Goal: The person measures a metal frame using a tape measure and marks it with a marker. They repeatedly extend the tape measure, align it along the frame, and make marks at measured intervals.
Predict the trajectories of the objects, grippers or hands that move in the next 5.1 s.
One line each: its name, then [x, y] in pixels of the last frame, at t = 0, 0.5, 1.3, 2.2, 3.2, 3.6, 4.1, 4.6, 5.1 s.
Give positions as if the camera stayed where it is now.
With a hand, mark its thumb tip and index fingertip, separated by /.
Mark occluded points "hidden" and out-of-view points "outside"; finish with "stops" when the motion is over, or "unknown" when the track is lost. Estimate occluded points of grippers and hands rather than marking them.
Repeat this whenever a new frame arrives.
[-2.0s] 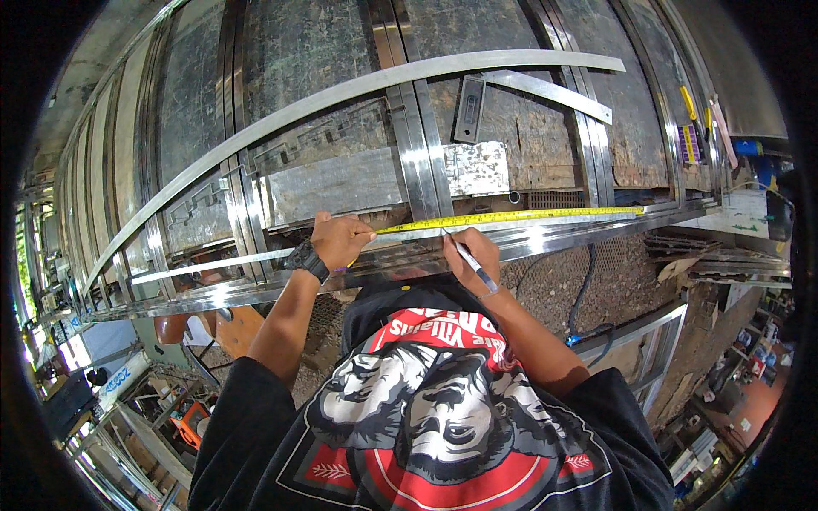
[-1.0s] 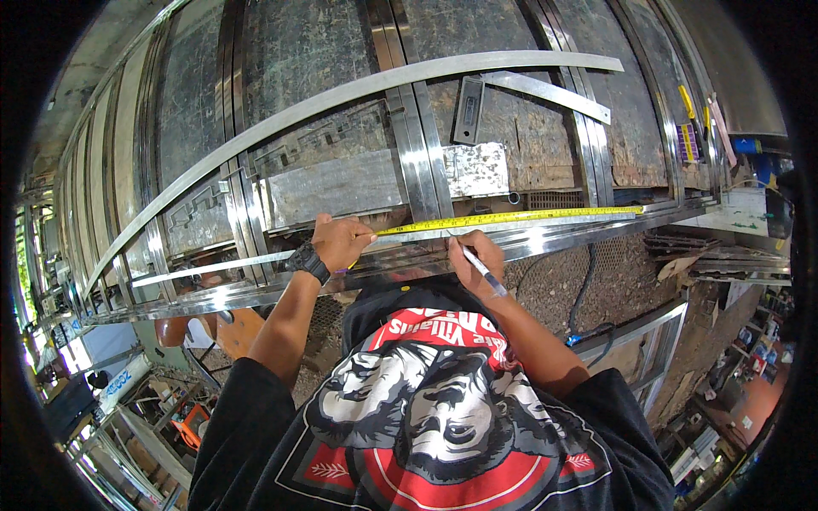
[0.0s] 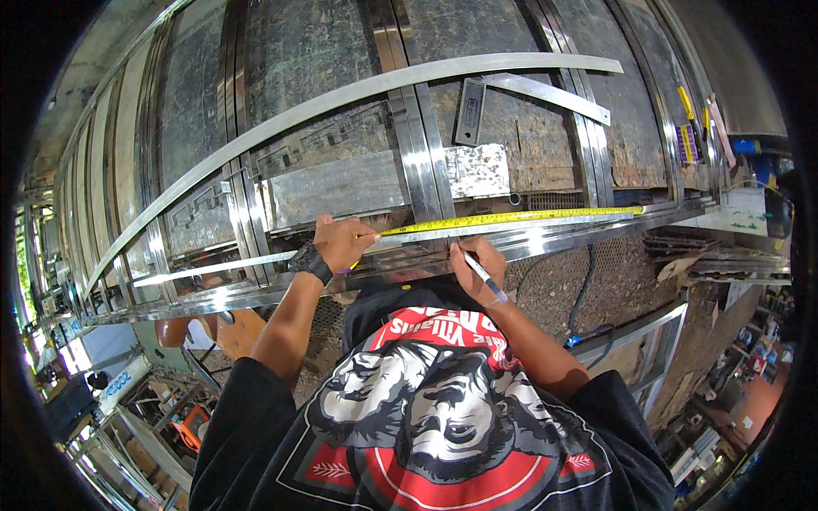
yellow tape measure: [493, 218] [494, 218] [492, 219] [492, 219] [462, 219] [458, 224] [444, 225] stops
white marker pen: [482, 273] [481, 272] [464, 265] [479, 266] [485, 237] [496, 239] stops
left hand: [376, 240]/[370, 241] [376, 240]/[370, 242] [379, 239]/[371, 241] [377, 238]/[374, 240] [378, 240]/[370, 226] [360, 244]/[354, 227] [292, 249]/[287, 249] [298, 255]/[302, 249] [303, 253]/[304, 249]
right hand: [454, 247]/[463, 248] [453, 247]/[463, 250] [437, 245]/[445, 245] [447, 242]/[455, 242] [477, 216]/[480, 206] [484, 219]/[488, 209] stops

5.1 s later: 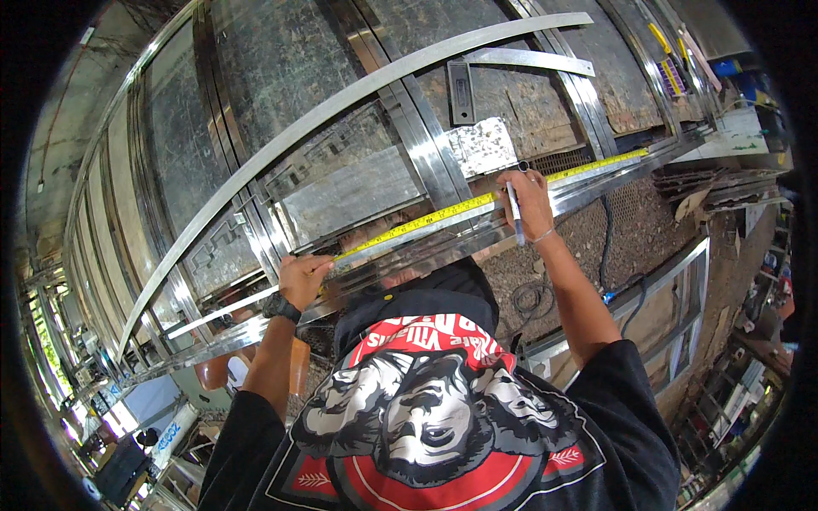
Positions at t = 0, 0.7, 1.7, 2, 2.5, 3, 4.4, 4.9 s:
white marker pen: [514, 211] [513, 212] [462, 260] [455, 261] [455, 259] [453, 259] [457, 260] [441, 268]
right hand: [502, 193]/[503, 181] [497, 195]/[501, 179] [441, 240]/[444, 235] [430, 245]/[434, 238] [429, 241]/[437, 241] [428, 240]/[437, 242] [428, 240]/[438, 241] [414, 249]/[423, 248]

